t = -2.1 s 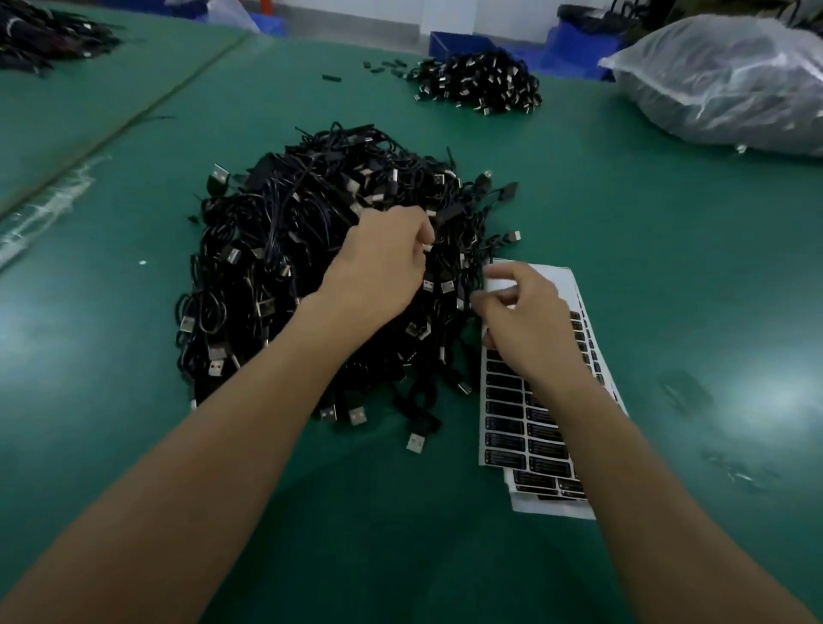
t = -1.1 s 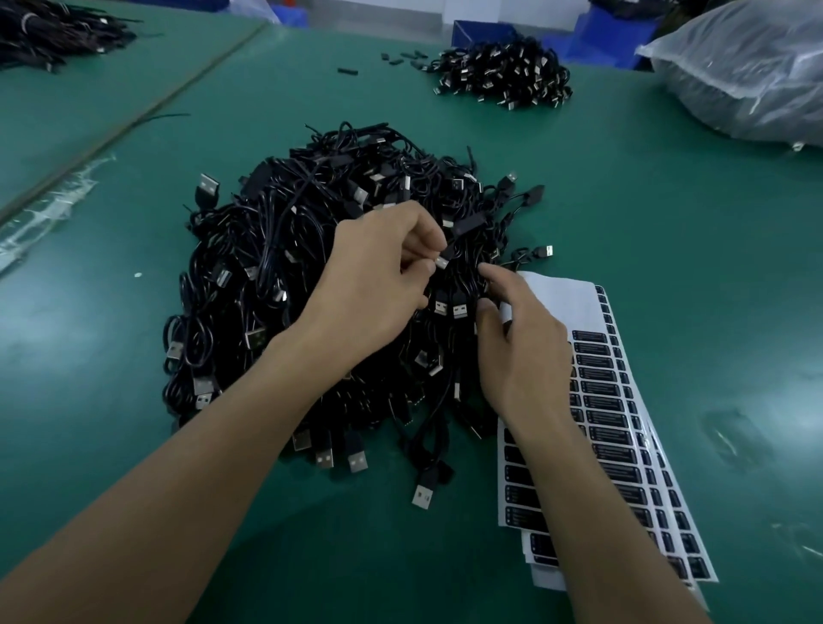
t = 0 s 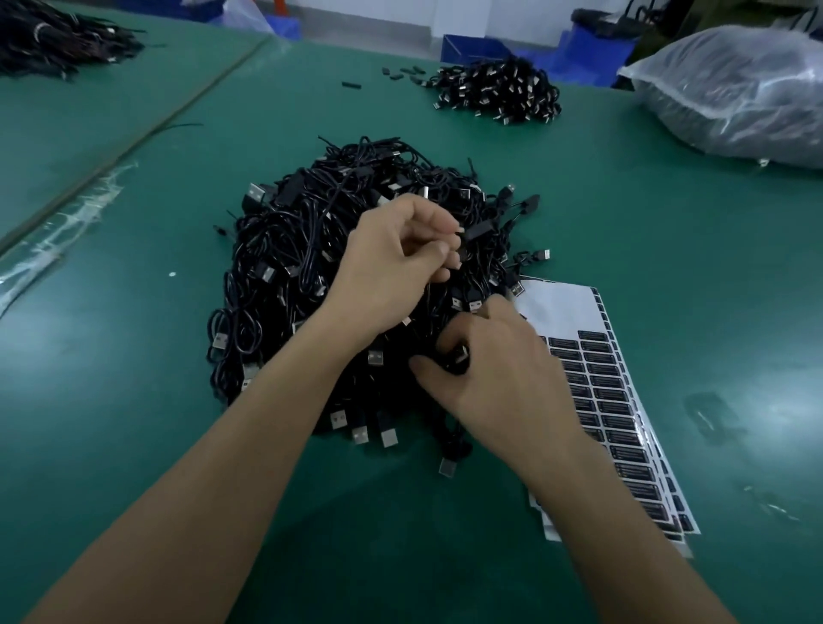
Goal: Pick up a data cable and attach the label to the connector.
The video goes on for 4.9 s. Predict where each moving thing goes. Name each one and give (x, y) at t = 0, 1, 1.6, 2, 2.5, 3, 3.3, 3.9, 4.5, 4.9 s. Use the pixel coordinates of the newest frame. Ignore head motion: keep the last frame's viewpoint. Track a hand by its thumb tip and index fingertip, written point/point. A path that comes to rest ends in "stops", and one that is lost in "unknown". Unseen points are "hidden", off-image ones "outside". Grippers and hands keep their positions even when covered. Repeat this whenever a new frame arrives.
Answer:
black USB data cable: (457, 358) (505, 314) (521, 315) (513, 291) (485, 254) (465, 240) (468, 240) (463, 244) (476, 256) (474, 250)
white sheet of black labels: (589, 399) (589, 399) (589, 399) (594, 399) (590, 377) (559, 367) (547, 363) (531, 371) (527, 385) (530, 381)
small black label: hidden hidden (622, 316) (622, 316) (622, 316) (622, 316) (622, 316) (547, 301) (540, 314) (554, 315)
left hand: (434, 248)/(451, 235) (536, 285)/(472, 306) (520, 313)/(507, 314) (509, 292)/(514, 296) (486, 258)/(489, 284) (543, 272)/(477, 267) (543, 305)/(483, 262) (525, 295)/(477, 269) (530, 307)/(480, 279) (526, 305)/(477, 278)
right hand: (406, 354)/(437, 356) (520, 304)/(503, 290) (556, 329)/(593, 314) (554, 342)/(589, 345) (602, 308)/(624, 280) (563, 308)/(587, 274) (548, 300)/(593, 304) (521, 310)/(538, 301) (531, 316)/(524, 320) (551, 316)/(545, 332)

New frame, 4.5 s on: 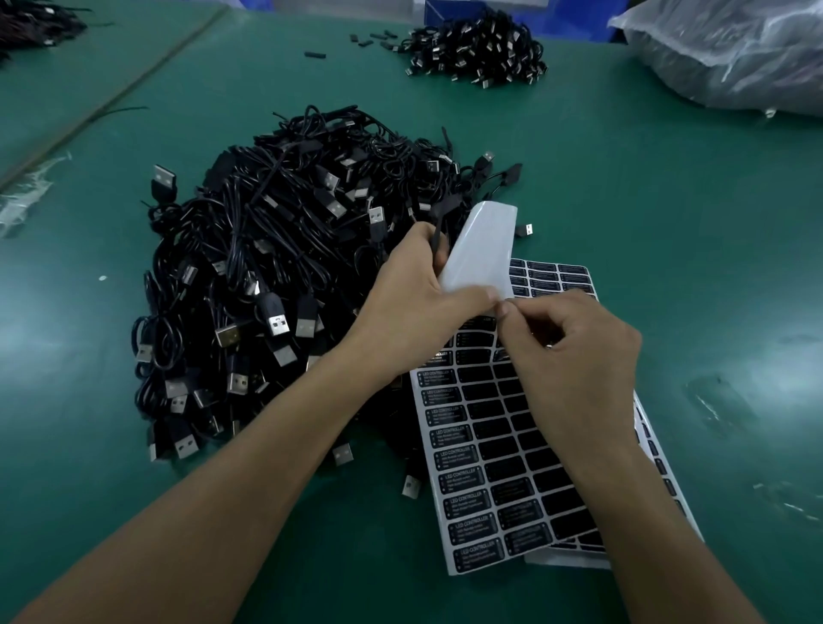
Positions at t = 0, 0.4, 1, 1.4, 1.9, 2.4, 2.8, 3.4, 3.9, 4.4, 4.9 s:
black USB data cable: (436, 237) (433, 230) (423, 225) (436, 228) (488, 323) (492, 312) (478, 277) (471, 275) (470, 274) (503, 265) (513, 277)
white sheet of black labels: (489, 392) (491, 388) (525, 402) (549, 433) stops
small black label: (503, 305) (517, 305) (556, 305) (595, 311) (544, 324) (537, 331) (536, 302) (496, 317) (502, 304) (531, 287) (559, 268)
left hand: (502, 292)/(442, 263) (496, 290)/(438, 263) (503, 261)/(428, 260) (478, 328)/(438, 282) (467, 318)/(464, 307) (464, 308)/(460, 299) (524, 293)/(475, 284) (496, 280)/(491, 317) (494, 287)/(488, 324) (503, 236)/(505, 300) (500, 278)/(497, 300)
right hand: (504, 302)/(497, 307) (527, 302)/(519, 321) (547, 301)/(543, 315) (622, 306)/(615, 334) (560, 321)/(558, 347) (550, 320)/(549, 348) (558, 301)/(552, 322) (503, 302)/(489, 304) (509, 299)/(510, 293) (528, 288)/(535, 299) (565, 274)/(567, 277)

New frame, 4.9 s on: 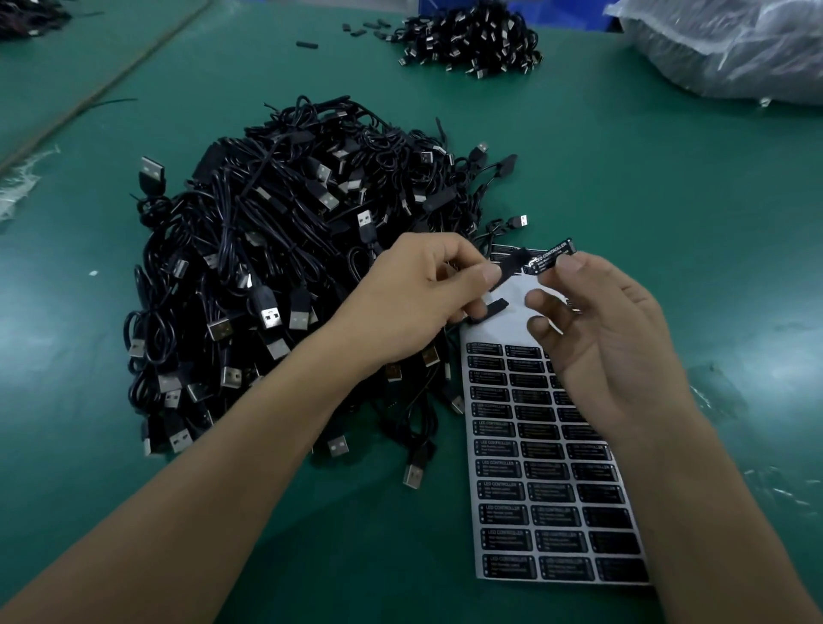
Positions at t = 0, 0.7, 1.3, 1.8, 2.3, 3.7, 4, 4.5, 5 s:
black USB data cable: (507, 268) (497, 276) (501, 296) (500, 280) stops
small black label: (550, 257) (526, 265) (515, 269) (514, 268) (508, 273) stops
left hand: (494, 270)/(491, 291) (498, 298)/(480, 276) (497, 308)/(494, 313) (489, 295)/(491, 299) (498, 311)/(493, 303) (503, 312)/(486, 303) (504, 315)/(490, 306) (495, 298)/(494, 309) (492, 299)/(491, 306)
right hand: (558, 265)/(560, 267) (540, 277)/(540, 270) (515, 277)/(520, 278) (514, 277)/(513, 282) (512, 279)/(510, 284) (508, 277)/(510, 285) (508, 276)/(511, 284) (506, 281)/(508, 286) (505, 277)/(531, 279)

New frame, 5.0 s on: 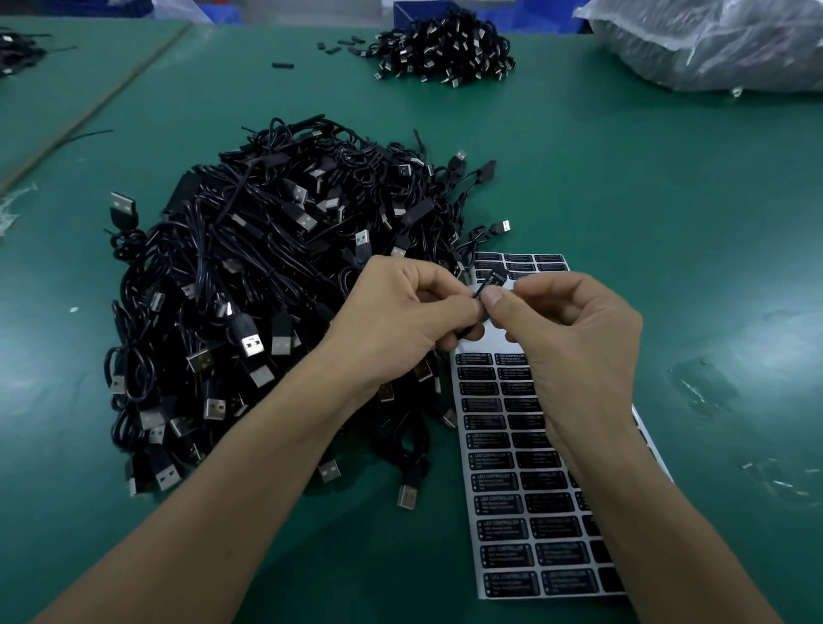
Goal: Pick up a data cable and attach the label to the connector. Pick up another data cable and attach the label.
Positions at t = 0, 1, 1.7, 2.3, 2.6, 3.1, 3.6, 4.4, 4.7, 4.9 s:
black USB data cable: (481, 295) (431, 287) (322, 279) (636, 170) (622, 222) (597, 249) stops
black USB data cable: hidden hidden hidden hidden hidden hidden (400, 254) (452, 233) (457, 271) (460, 261)
small black label: (490, 283) (441, 227) hidden hidden hidden hidden hidden hidden hidden hidden
left hand: (476, 309)/(475, 317) (449, 238)/(450, 270) (301, 135)/(311, 163) (355, 172)/(363, 181) (306, 159)/(315, 159) (339, 182)/(345, 182) (367, 265)/(373, 239) (417, 295)/(432, 258) (409, 324)/(414, 315) (500, 277)/(418, 319)
right hand: (488, 287)/(513, 287) (431, 329)/(428, 312) (330, 344)/(339, 320) (626, 181)/(626, 165) (616, 228)/(624, 214) (440, 242)/(455, 281) (389, 263)/(388, 233) (452, 215)/(452, 220) (462, 273)/(448, 238) (464, 278)/(461, 245)

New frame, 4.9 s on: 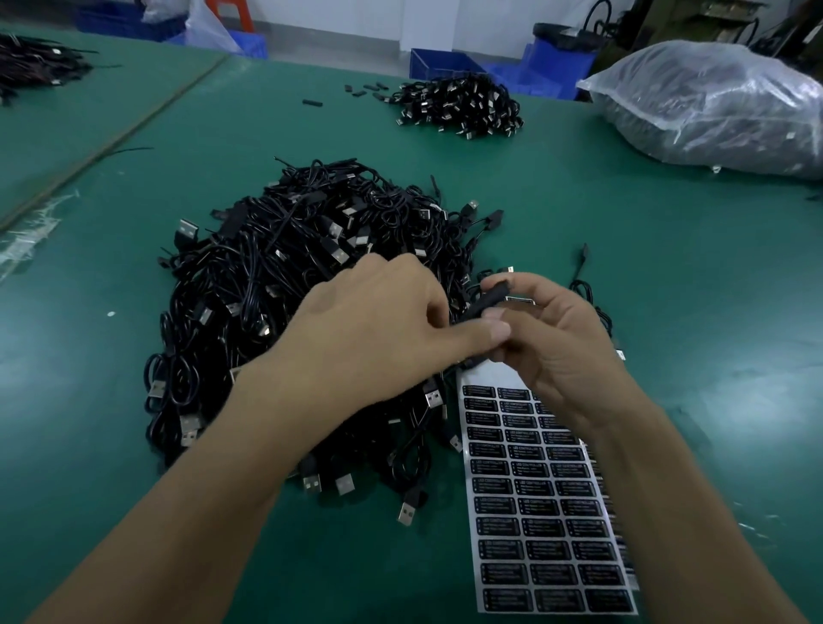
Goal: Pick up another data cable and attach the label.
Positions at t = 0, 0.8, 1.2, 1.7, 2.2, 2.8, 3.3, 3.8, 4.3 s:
black USB data cable: (478, 306) (488, 340) (481, 324) (479, 334) (480, 329) (479, 329) (483, 333) (445, 286) (444, 282)
white sheet of black labels: (534, 458) (534, 458) (551, 451) (532, 449) (523, 449) (516, 450) (513, 451) (518, 455) (522, 460)
small black label: hidden (478, 388) (478, 388) hidden hidden hidden (471, 379) (466, 364) (481, 359)
left hand: (515, 325)/(437, 353) (499, 339)/(465, 351) (478, 325)/(442, 351) (486, 389)/(444, 363) (489, 381)/(447, 359) (477, 364)/(442, 358) (475, 369)/(443, 360) (451, 342)/(422, 328) (465, 348)/(425, 323)
right hand: (479, 320)/(479, 292) (569, 313)/(569, 323) (505, 381)/(511, 352) (490, 373)/(501, 341) (487, 375)/(492, 348) (485, 372)/(490, 349) (482, 375)/(485, 354) (490, 379)/(519, 335) (535, 336)/(535, 344)

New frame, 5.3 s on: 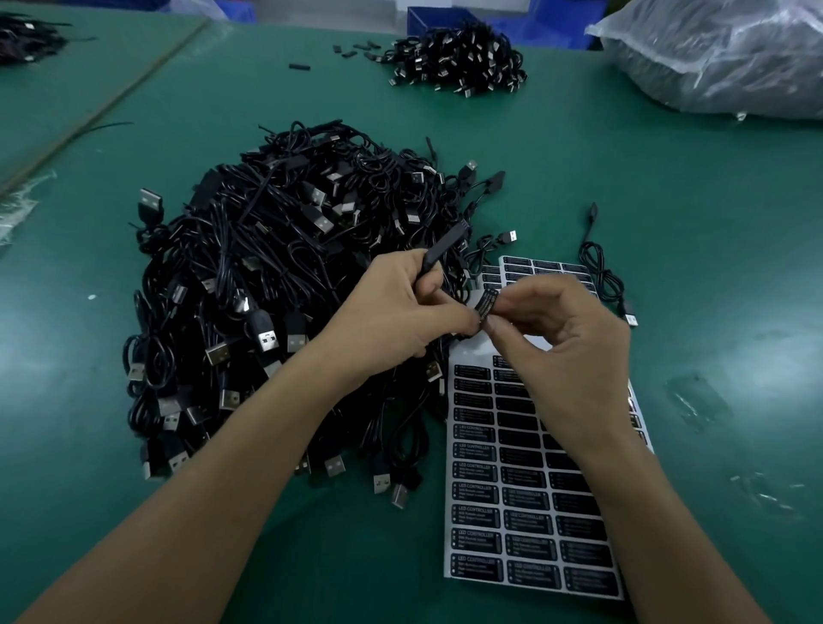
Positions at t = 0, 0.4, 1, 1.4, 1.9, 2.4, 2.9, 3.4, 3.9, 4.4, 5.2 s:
black USB data cable: (440, 247) (439, 245) (449, 256) (447, 252) (439, 245) (434, 237) (460, 264) (464, 276) (481, 280) (491, 287) (491, 306)
small black label: (485, 305) (488, 296) (484, 319) (486, 319) (483, 307) (477, 309) (490, 339) (487, 350) (525, 292) (518, 284) (503, 295)
left hand: (473, 320)/(423, 289) (468, 315)/(421, 287) (468, 331)/(427, 297) (457, 321)/(426, 295) (471, 315)/(426, 289) (461, 308)/(421, 284) (471, 338)/(432, 301) (472, 350)/(438, 320) (461, 284)/(481, 309) (475, 298)/(487, 296) (486, 330)/(489, 318)
right hand: (486, 319)/(502, 289) (516, 294)/(510, 302) (487, 322)/(490, 299) (498, 314)/(504, 299) (506, 315)/(509, 297) (492, 312)/(499, 295) (509, 300)/(507, 299) (484, 354)/(488, 364) (523, 306)/(529, 296) (522, 293)/(518, 291) (503, 302)/(503, 303)

